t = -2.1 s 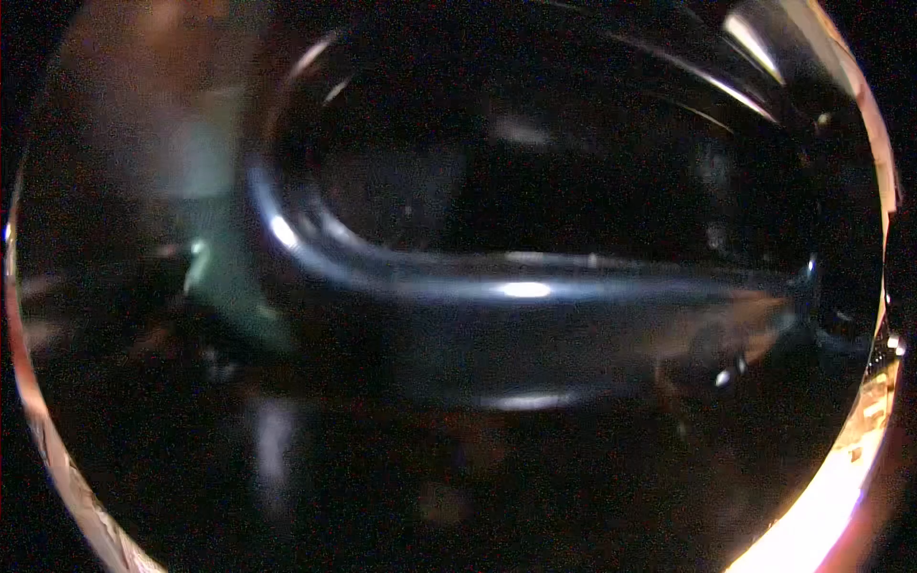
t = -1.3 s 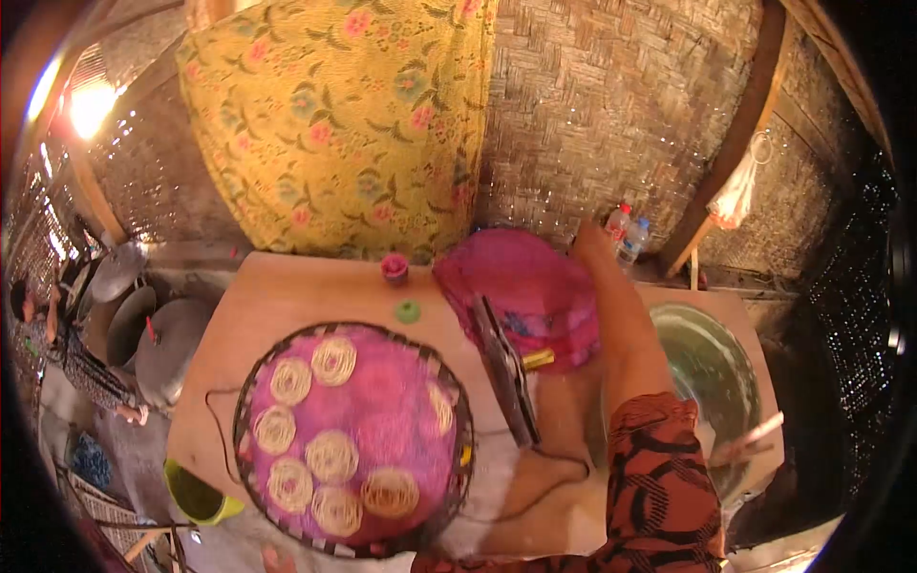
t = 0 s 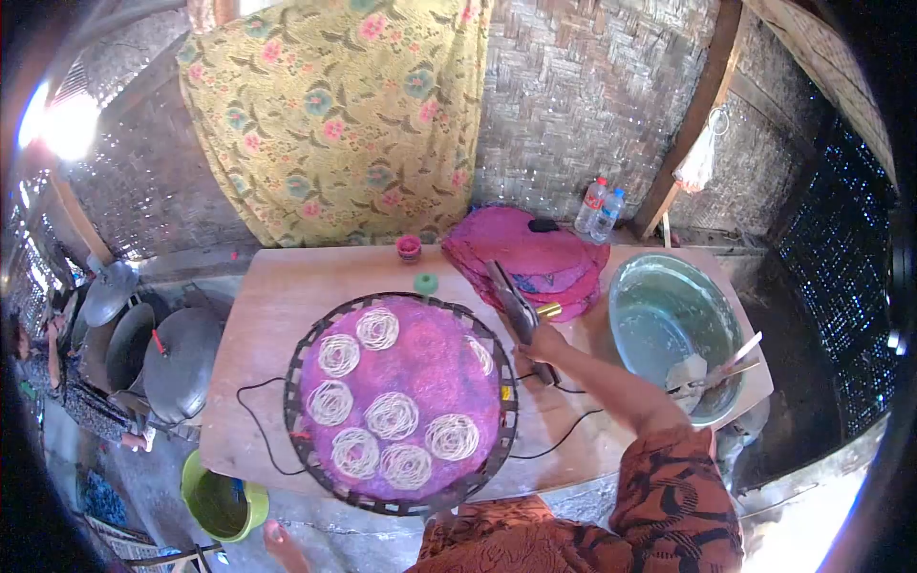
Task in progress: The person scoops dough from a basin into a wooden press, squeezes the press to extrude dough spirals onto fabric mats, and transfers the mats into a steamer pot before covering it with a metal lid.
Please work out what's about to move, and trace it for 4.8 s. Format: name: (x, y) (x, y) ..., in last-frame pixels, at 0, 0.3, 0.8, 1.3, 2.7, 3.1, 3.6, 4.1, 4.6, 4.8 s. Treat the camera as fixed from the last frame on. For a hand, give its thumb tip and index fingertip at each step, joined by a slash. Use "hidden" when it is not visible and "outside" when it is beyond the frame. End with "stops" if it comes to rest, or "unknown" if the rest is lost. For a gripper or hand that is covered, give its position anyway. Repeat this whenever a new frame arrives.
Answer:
wooden press with brass barrel: (526, 318) (532, 297) (457, 485) (634, 546) (704, 242) (691, 271) (693, 270) (715, 282) (805, 288) (798, 285)
wooden press plunger: (516, 315) (527, 291) (481, 453) (620, 544) (720, 293) (708, 298) (708, 297) (721, 316) (770, 245) (762, 254)
flat wooden dough spatula: (719, 377) (719, 377) (719, 377) (719, 377) (724, 373) (722, 358) (706, 380) (771, 373) (850, 299) (835, 317)
left hand: (284, 530)/(274, 525) (212, 517)/(207, 510) (461, 522)/(467, 485) (624, 565)/(624, 560) (722, 257)/(717, 240) (707, 283)/(706, 271) (703, 290)/(710, 268) (725, 299)/(731, 279) (808, 283)/(811, 263) (804, 296)/(805, 275)
right hand: (518, 351)/(539, 340) (532, 324)/(548, 321) (558, 502)/(510, 504) (685, 523)/(675, 499) (722, 377)/(723, 371) (738, 357)/(730, 356) (728, 379)/(722, 380) (795, 365)/(784, 363) (864, 314)/(862, 305) (841, 332)/(841, 313)

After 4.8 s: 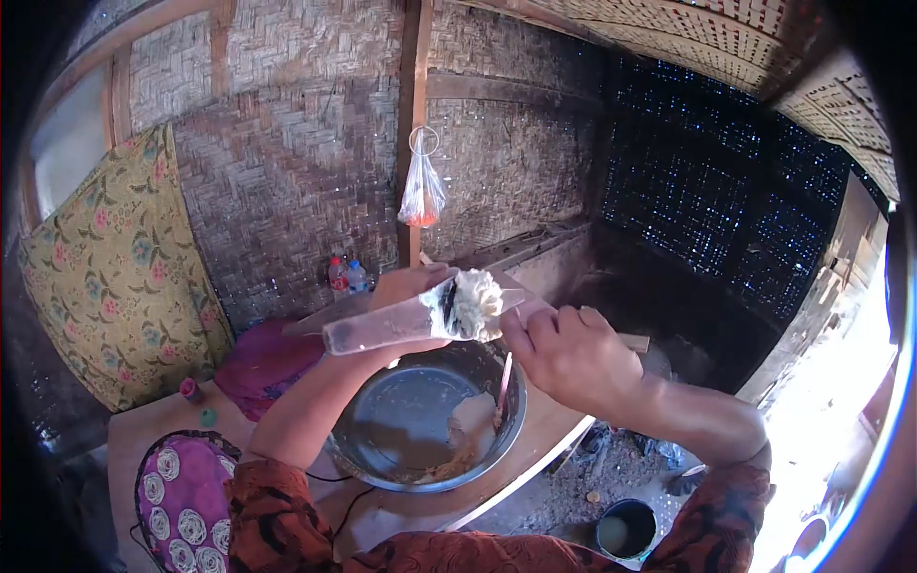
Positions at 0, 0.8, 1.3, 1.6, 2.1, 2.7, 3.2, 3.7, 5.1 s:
wooden press with brass barrel: (451, 308) (403, 304) (373, 276) (395, 269) (398, 253) (276, 228) (230, 242) (304, 279) (187, 534)
wooden press plunger: (337, 315) (301, 329) (358, 343) (324, 322) (310, 313) (352, 364) (360, 289) (408, 246) (174, 470)
flat wooden dough spatula: (537, 318) (522, 298) (518, 265) (454, 315) (446, 336) (440, 333) (436, 323) (435, 323) (437, 439)
left hand: (470, 317)/(463, 289) (420, 309)/(400, 279) (408, 280)/(387, 261) (430, 275)/(406, 247) (402, 255)/(385, 233) (283, 225)/(286, 235) (244, 223)/(248, 231) (330, 247)/(321, 240) (211, 550)/(196, 521)
right hand: (549, 339)/(527, 315) (576, 327)/(550, 293) (559, 322)/(546, 288) (486, 347)/(480, 304) (482, 361)/(470, 336) (490, 341)/(460, 323) (473, 345)/(456, 327) (460, 356)/(450, 337) (201, 528)/(206, 483)

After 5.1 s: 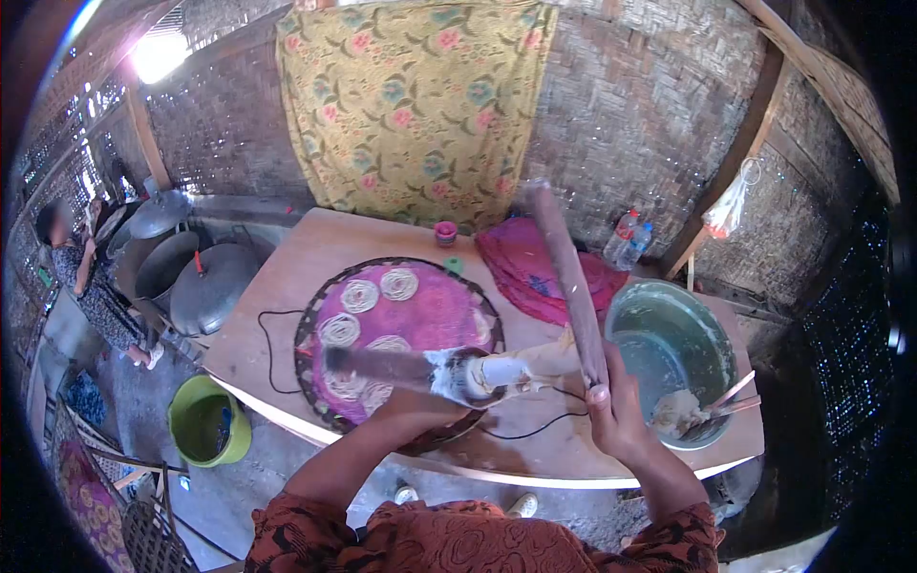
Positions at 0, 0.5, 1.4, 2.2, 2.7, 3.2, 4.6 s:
wooden press with brass barrel: (458, 375) (426, 400) (390, 281) (388, 260) (391, 279) (409, 270) (438, 305)
wooden press plunger: (576, 315) (464, 353) (419, 247) (408, 231) (411, 252) (431, 244) (449, 289)
left hand: (492, 406)/(483, 368) (452, 450)/(466, 422) (348, 197)/(377, 190) (329, 191)/(351, 183) (330, 205)/(353, 201) (351, 184)/(376, 183) (377, 222)/(396, 227)
right hand: (588, 387)/(596, 343) (487, 423)/(505, 379) (447, 265)/(427, 312) (428, 251)/(433, 287) (437, 277)/(441, 307) (470, 262)/(458, 306) (484, 317)/(488, 348)

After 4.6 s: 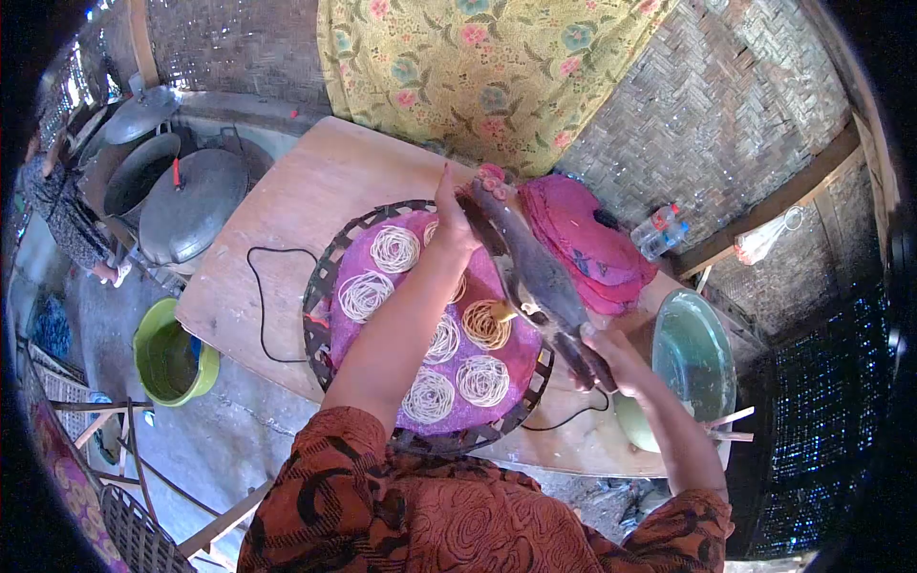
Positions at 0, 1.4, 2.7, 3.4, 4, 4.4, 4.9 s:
wooden press with brass barrel: (526, 297) (542, 237) (600, 341) (576, 340) hidden hidden hidden
wooden press plunger: (545, 279) (551, 221) (603, 337) (587, 329) hidden hidden hidden
left hand: (449, 160)/(478, 175) (441, 129)/(467, 139) unknown
right hand: (588, 328)/(572, 357) (592, 250)/(590, 291) (589, 376)/(610, 377) (606, 312)/(627, 299) (203, 165)/(208, 152) (158, 158)/(164, 166) (178, 162)/(183, 170)

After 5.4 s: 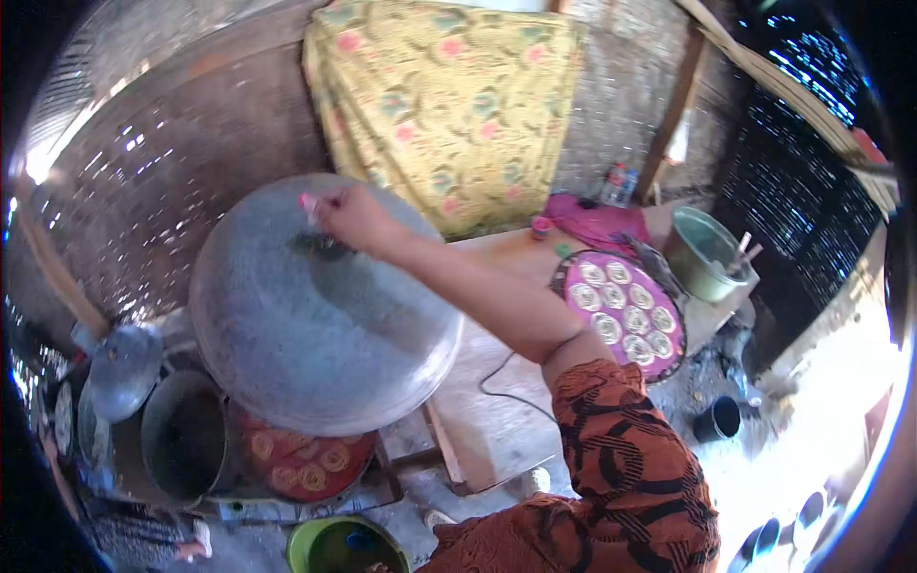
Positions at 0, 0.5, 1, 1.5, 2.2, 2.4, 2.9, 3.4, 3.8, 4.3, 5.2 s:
metal lid with red handle: (327, 304) (692, 185) (672, 215) (647, 237) stops
woven tray with red mat and blue cord: (304, 456) (304, 456) (304, 456) (304, 456) (304, 456) (304, 456) (281, 427) (277, 404) (380, 291) (469, 252) (516, 252)
left hand: (394, 531)/(393, 533) (489, 444)/(485, 450) (499, 468)/(498, 478) (475, 561)/(478, 563) (281, 461)/(274, 458) (278, 457)/(276, 454) (193, 432)/(182, 424) (141, 349)/(133, 337) (188, 184)/(179, 169) (356, 164)/(346, 150) (522, 320)/(515, 310)
right hand: (308, 201)/(325, 225) (689, 139)/(687, 141) (662, 179)/(661, 179) (645, 193)/(643, 193) (346, 383)/(344, 381) (309, 418)/(308, 410) (297, 355)/(301, 367) (339, 249)/(339, 268) (475, 111)/(464, 129) (536, 150)/(530, 165) (697, 255)/(688, 254)

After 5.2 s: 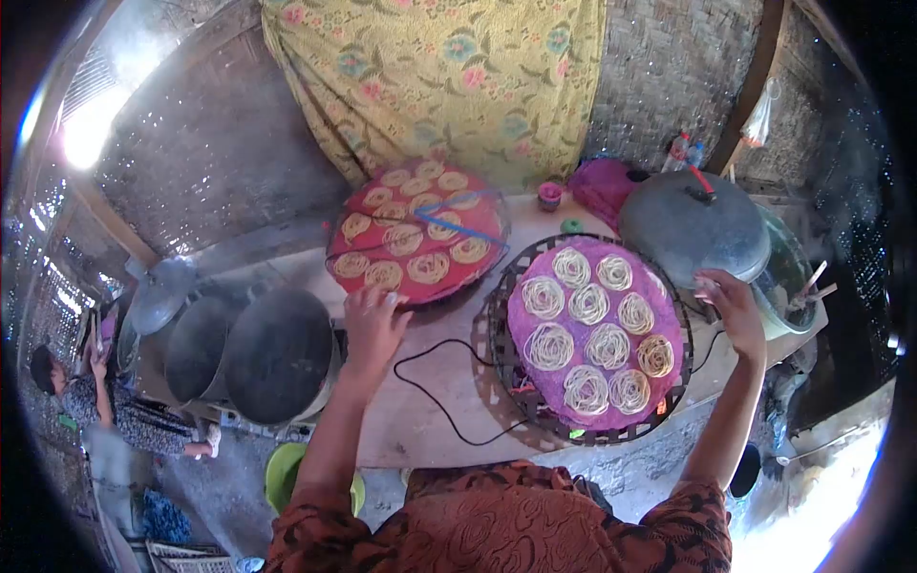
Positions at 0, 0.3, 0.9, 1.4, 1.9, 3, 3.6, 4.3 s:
woven tray with purple mat and black cords: (592, 338) (592, 338) (592, 338) (592, 338) (592, 338) (610, 355) (594, 381) (430, 379)
left hand: (407, 314)/(397, 301) (428, 307)/(422, 289) (422, 274)/(420, 266) (425, 308)/(424, 295) (426, 377)/(419, 367) (460, 222)/(481, 204) (370, 200)/(417, 181) (285, 322)/(305, 326)
right hand: (708, 285)/(698, 277) (744, 348)/(735, 340) (786, 418)/(779, 405) (764, 391)/(757, 382) (703, 348)/(705, 350) (802, 240)/(765, 225) (804, 220)/(784, 181) (547, 233)/(517, 249)

